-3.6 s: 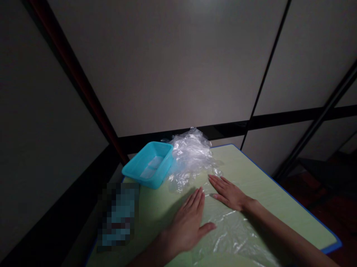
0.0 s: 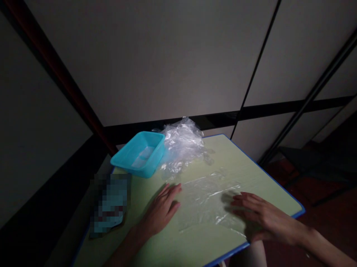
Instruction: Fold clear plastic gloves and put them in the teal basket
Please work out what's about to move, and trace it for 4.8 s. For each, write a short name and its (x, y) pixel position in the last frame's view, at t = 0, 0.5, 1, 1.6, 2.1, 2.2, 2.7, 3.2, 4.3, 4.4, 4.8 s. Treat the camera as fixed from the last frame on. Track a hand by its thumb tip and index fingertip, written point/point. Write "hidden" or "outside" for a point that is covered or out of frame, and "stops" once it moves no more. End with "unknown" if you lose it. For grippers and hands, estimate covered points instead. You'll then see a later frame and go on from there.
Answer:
clear plastic glove: (211, 203) (216, 199) (217, 201) (215, 199) (212, 201) (212, 201) (212, 203) (216, 204) (218, 211) stops
left hand: (178, 204)/(184, 188) (206, 223)/(216, 218) (216, 230)/(225, 224) (233, 264)/(237, 222) (202, 240)/(211, 214) (203, 244)/(212, 218) (228, 259)/(235, 226) (194, 189)/(201, 180) (202, 172)/(214, 173) (201, 172)/(214, 173) (198, 168)/(214, 174)
right hand: (251, 242)/(230, 213) (248, 230)/(241, 234) (233, 187)/(225, 184) (224, 187)/(224, 187) (223, 185)/(214, 179) (221, 185)/(211, 178) (212, 189)/(196, 177) (237, 183)/(225, 174) (228, 183)/(234, 200) (229, 184)/(234, 200) (235, 224)/(234, 217)

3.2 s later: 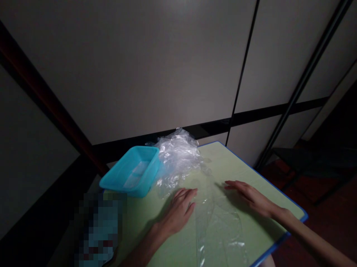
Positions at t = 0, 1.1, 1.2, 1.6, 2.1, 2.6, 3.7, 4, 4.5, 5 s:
clear plastic glove: (218, 221) (220, 229) (221, 229) (219, 230) (218, 232) (217, 206) (214, 197) (213, 195) stops
left hand: (193, 205)/(200, 195) (200, 186)/(212, 186) (199, 187)/(212, 186) (195, 182)/(212, 187) (197, 185)/(214, 191) (197, 186)/(218, 201) (207, 188)/(215, 192) (202, 185)/(204, 184) (200, 182)/(196, 169) (198, 178)/(196, 168)
right hand: (237, 193)/(224, 184) (228, 195)/(236, 213) (229, 196)/(236, 214) (240, 244)/(238, 234) outside (236, 199)/(236, 207) (235, 202)/(233, 186) (236, 205)/(231, 187) (221, 176)/(221, 176) (221, 176)/(222, 177)

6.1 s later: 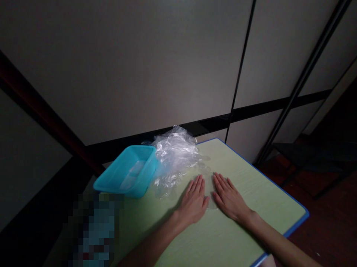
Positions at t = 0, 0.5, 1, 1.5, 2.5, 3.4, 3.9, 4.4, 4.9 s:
clear plastic glove: (210, 193) (209, 194) (215, 193) (214, 193) (211, 210) (212, 209) stops
left hand: (208, 197)/(205, 180) (211, 203)/(204, 182) (198, 210)/(204, 200) (197, 214)/(203, 205) (210, 179)/(209, 174) (185, 193)/(188, 192) (206, 187)/(204, 184) (200, 196)/(193, 189) (203, 215)/(198, 196)
right hand: (214, 193)/(213, 178) (211, 195)/(212, 178) (234, 208)/(233, 211) (237, 205)/(235, 211) (232, 210)/(237, 211) (214, 201)/(210, 183) (215, 200)/(211, 182) unknown

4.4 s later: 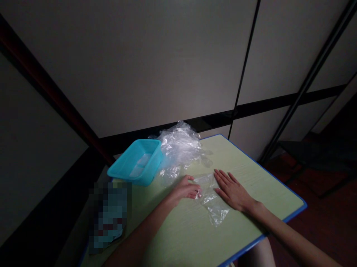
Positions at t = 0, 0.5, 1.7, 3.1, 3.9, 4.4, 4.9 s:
left hand: (201, 186)/(195, 180) (204, 201)/(200, 185) (202, 223)/(208, 221) (227, 205)/(212, 178) (196, 194)/(196, 182) (197, 194)/(198, 187) (197, 194)/(199, 187)

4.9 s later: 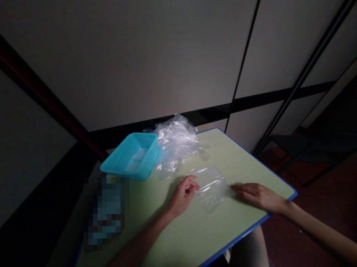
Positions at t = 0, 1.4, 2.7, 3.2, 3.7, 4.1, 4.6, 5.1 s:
clear plastic glove: (212, 188) (206, 177) (204, 176) (209, 177) (207, 176) (205, 176) (205, 178) (203, 180)
left hand: (195, 187)/(197, 180) (192, 183)/(191, 178) (189, 185)/(186, 175) (222, 189)/(212, 169) (214, 191)/(202, 171) (207, 192)/(198, 171) (191, 186)/(191, 168) (217, 210)/(221, 188)
right hand: (242, 198)/(231, 196) (218, 168)/(220, 173) (212, 182)/(210, 164) (211, 177)/(206, 165) (211, 177)/(207, 164) (212, 175)/(207, 163) (226, 178)/(216, 166) (235, 189)/(223, 181)

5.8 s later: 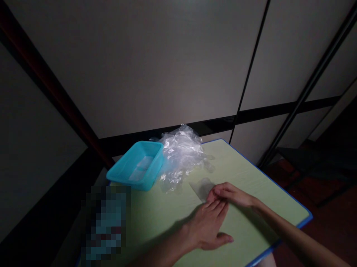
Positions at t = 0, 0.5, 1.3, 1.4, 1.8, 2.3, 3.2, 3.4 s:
left hand: (238, 242)/(229, 205) (239, 244)/(229, 204) (237, 242)/(229, 203) (238, 244)/(230, 203) (238, 244)/(229, 206) (237, 243)/(230, 207) (217, 232)/(220, 202) (209, 234)/(217, 213)
right hand: (215, 192)/(209, 201) (202, 192)/(196, 198) (198, 203)/(190, 169) (195, 199)/(188, 166) (188, 189)/(185, 160) (187, 184)/(187, 160) (230, 201)/(231, 203) (230, 205)/(232, 208)

